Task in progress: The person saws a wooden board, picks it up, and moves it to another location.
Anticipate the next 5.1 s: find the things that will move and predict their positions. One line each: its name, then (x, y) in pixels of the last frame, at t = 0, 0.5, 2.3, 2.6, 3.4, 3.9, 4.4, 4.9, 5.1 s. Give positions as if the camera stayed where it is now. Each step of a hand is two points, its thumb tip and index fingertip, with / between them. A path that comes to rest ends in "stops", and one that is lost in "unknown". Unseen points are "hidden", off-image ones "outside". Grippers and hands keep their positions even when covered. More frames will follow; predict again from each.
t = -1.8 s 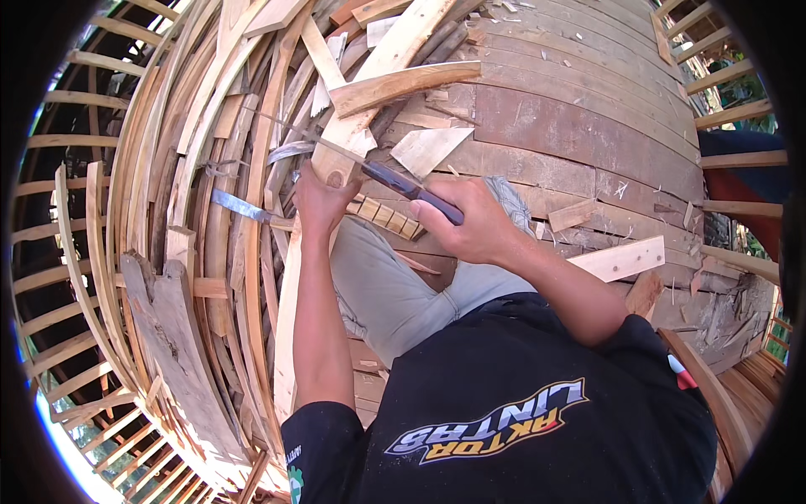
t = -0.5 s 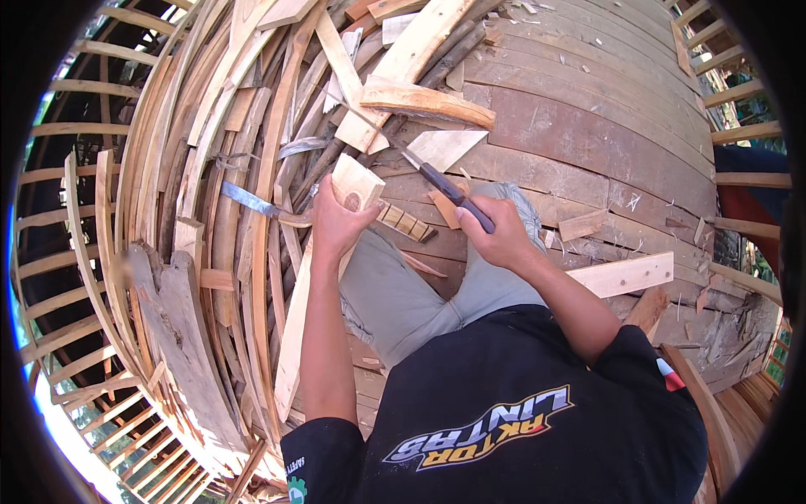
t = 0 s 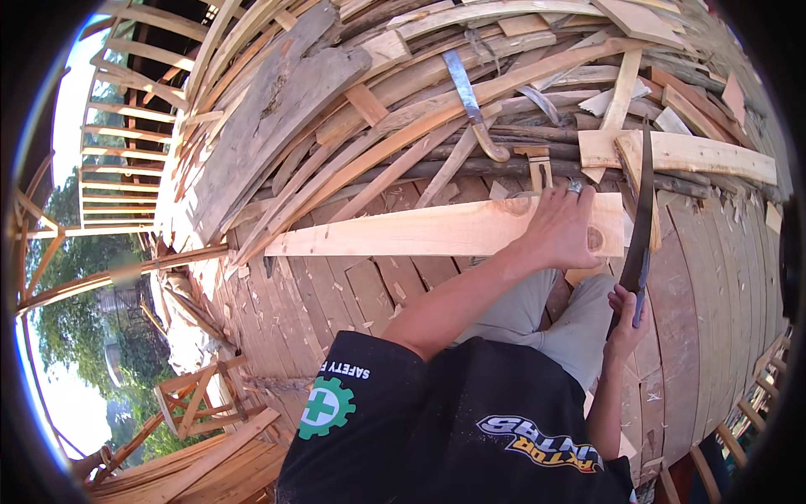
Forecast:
handsaw with dark handle: (642, 227) (628, 204) (549, 125) (555, 136) (687, 209) (662, 218) (659, 236) (672, 295) (675, 300)
smooth pale plank with knots: (447, 229) (454, 256) (420, 254) (410, 262) (404, 279) (383, 282) (386, 285) (395, 275) (394, 272)
left hand: (598, 259)/(585, 194) (586, 307)/(585, 217) (343, 290)/(347, 288) (336, 298)/(341, 295) (354, 298)/(357, 297) (418, 284)/(394, 268) (434, 292)/(406, 272) (425, 292)/(398, 269) (417, 296)/(391, 270)
right hand: (633, 293)/(624, 289) (602, 287)/(612, 306) (578, 187)/(586, 201) (598, 213)/(600, 222) (681, 266)/(672, 278) (666, 263)/(657, 276) (661, 302)/(657, 288) (653, 339)/(644, 342) (648, 342)/(639, 346)

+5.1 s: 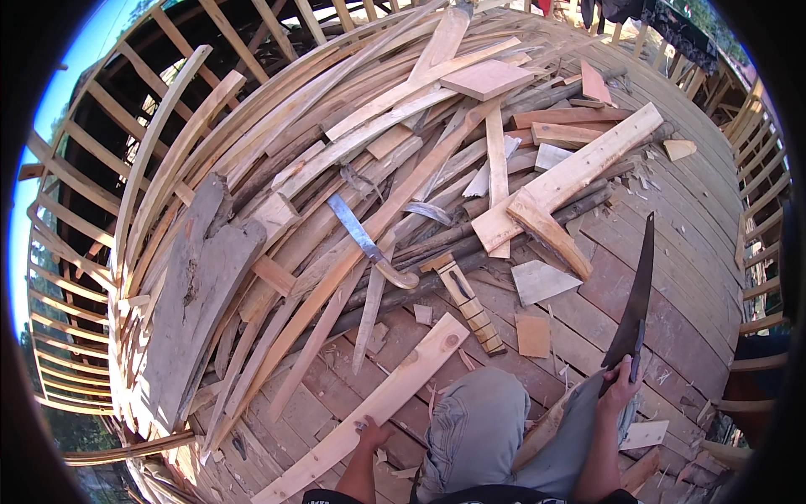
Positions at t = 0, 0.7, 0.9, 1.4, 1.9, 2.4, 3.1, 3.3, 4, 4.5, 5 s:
handsaw with dark handle: (635, 306) (669, 287) (684, 300) (599, 425) (618, 332) (629, 268) (695, 126) (679, 135) (780, 291) (753, 401) (712, 445)
smooth pale plank with knots: (368, 416) (351, 433) stops
left hand: (397, 430)/(364, 416) (405, 385)/(394, 372) (452, 341)/(450, 323) outside/(358, 500) outside outside (685, 480)/(663, 483) (723, 445)/(702, 454) unknown
right hand: (630, 356)/(624, 364) (686, 360)/(684, 377) (715, 363)/(713, 382) (677, 456)/(682, 456) (705, 384)/(717, 374) (705, 266)/(699, 268) (707, 137)/(704, 137) (698, 140)/(692, 139) unknown

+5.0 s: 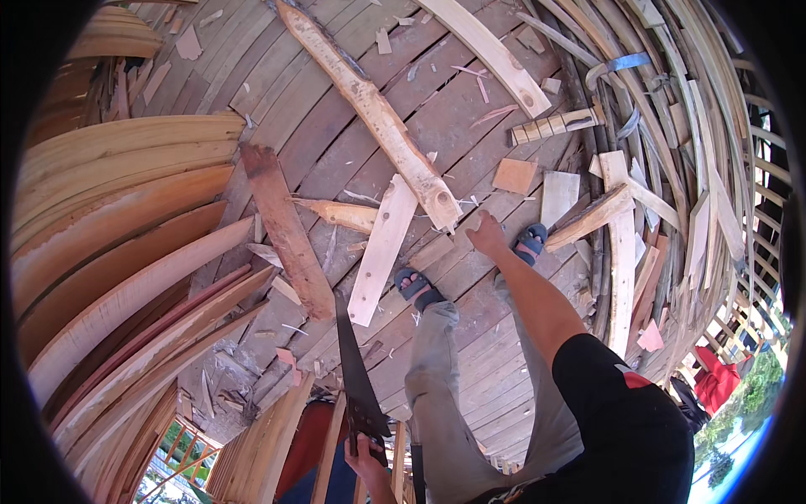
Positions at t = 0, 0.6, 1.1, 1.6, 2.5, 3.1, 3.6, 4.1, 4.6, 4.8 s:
handsaw with dark handle: (356, 384) (364, 420) (338, 401) (340, 407) (495, 373) (432, 401) (474, 420) hidden hidden hidden
long bark-edged plank: (371, 107) (349, 109) (300, 91) (319, 284) (498, 403) (509, 435) (556, 483) (750, 366) hidden (732, 444)
left hand: (362, 436)/(367, 440) (358, 446)/(364, 448) (349, 434)/(341, 418) (323, 365)/(368, 362) (462, 382)/(470, 352) (422, 369)/(440, 371) (498, 392)/(502, 381) (708, 484)/(714, 466) unknown
right hand: (465, 233)/(480, 212) (438, 238)/(439, 237) (491, 412)/(512, 398) outside outside/(575, 488) outside outside (583, 479)/(595, 468) unknown

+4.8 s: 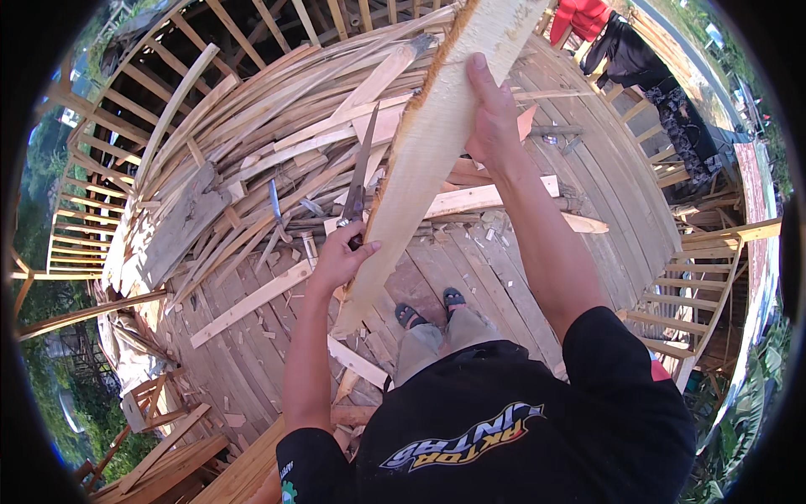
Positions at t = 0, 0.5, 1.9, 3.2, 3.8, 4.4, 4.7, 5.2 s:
handsaw with dark handle: (359, 176) (308, 171) (399, 378) (336, 266) (347, 225) (440, 181) (482, 170) (509, 171)
long bark-edged plank: (428, 139) (548, 247) (526, 203) (493, 203) (491, 193) (458, 203) (450, 197) (450, 197)
left hand: (377, 243)/(373, 232) (294, 192)/(294, 197) (383, 385)/(385, 391) (333, 288)/(334, 295) (333, 250)/(333, 255) (438, 212)/(438, 210) (488, 212)/(482, 199) (508, 217)/(506, 196)
right hand: (482, 64)/(454, 58) (646, 239)/(632, 225) (552, 195)/(540, 195) (515, 205)/(507, 205) (508, 192)/(501, 203) (503, 195)/(505, 203) (497, 199)/(494, 196) (510, 201)/(506, 197)

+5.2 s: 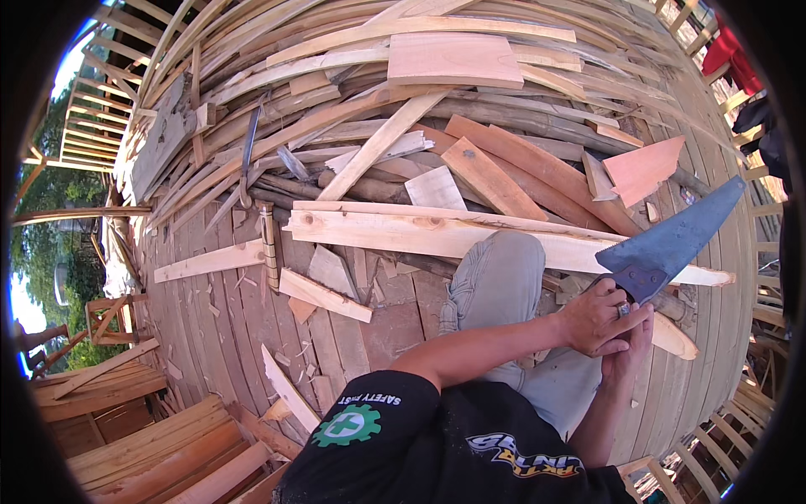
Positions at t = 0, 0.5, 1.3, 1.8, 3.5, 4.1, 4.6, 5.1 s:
handsaw with dark handle: (671, 246) (752, 310) (736, 376) (720, 327) (713, 325) (712, 322) (690, 313) (728, 311)
long bark-edged plank: (529, 243) (562, 239) (606, 253) (602, 236) (651, 263) (649, 265) (656, 257) (700, 252)
left hand: (624, 349)/(648, 306) (484, 252)/(487, 211) (442, 255)/(469, 216) (442, 248)/(453, 203) (663, 267)/(655, 241) (663, 267)/(653, 242) (659, 274)/(669, 248) (693, 264)/(702, 235)
right hand: (640, 309)/(635, 296) (712, 362)/(714, 350) (700, 413)/(705, 403) (701, 364)/(703, 357) (710, 387)/(717, 375) (708, 371)/(715, 360) (683, 363)/(690, 359) (714, 376)/(716, 382)

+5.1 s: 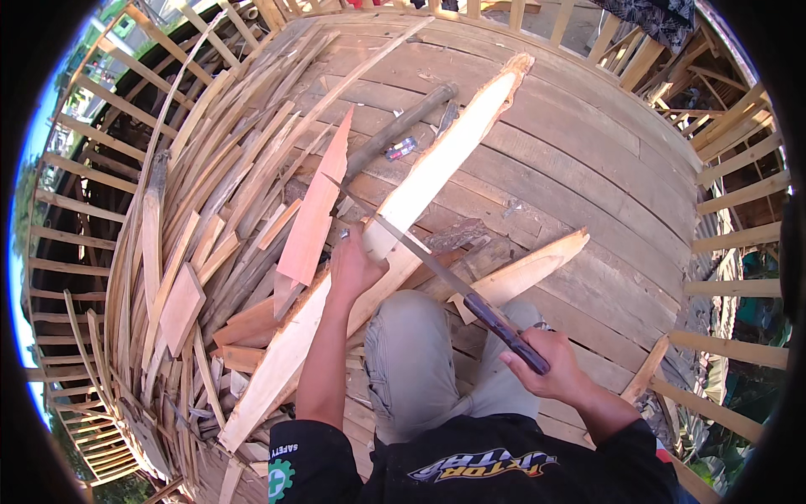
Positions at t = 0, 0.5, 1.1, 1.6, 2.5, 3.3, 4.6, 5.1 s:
handsaw with dark handle: (441, 271) (485, 326) (476, 322) (488, 334) (486, 340) (472, 326) (498, 320) (465, 306)
long bark-edged plank: (371, 246) (370, 248) (365, 258) (359, 259) (355, 254) (356, 259) (356, 258) (364, 254)
left hand: (383, 261)/(362, 226) (387, 260)/(358, 238) (383, 263)/(356, 243) (377, 269)/(349, 247) (372, 268)/(344, 248) (377, 265)/(346, 246) (374, 265)/(352, 247) (382, 266)/(356, 242)
right hand: (503, 359)/(525, 356) (544, 417)/(564, 419) (526, 400)/(545, 403) (545, 422)/(565, 425) (553, 432)/(575, 434) (540, 413)/(559, 415) (562, 397)/(578, 401) (531, 390)/(549, 394)

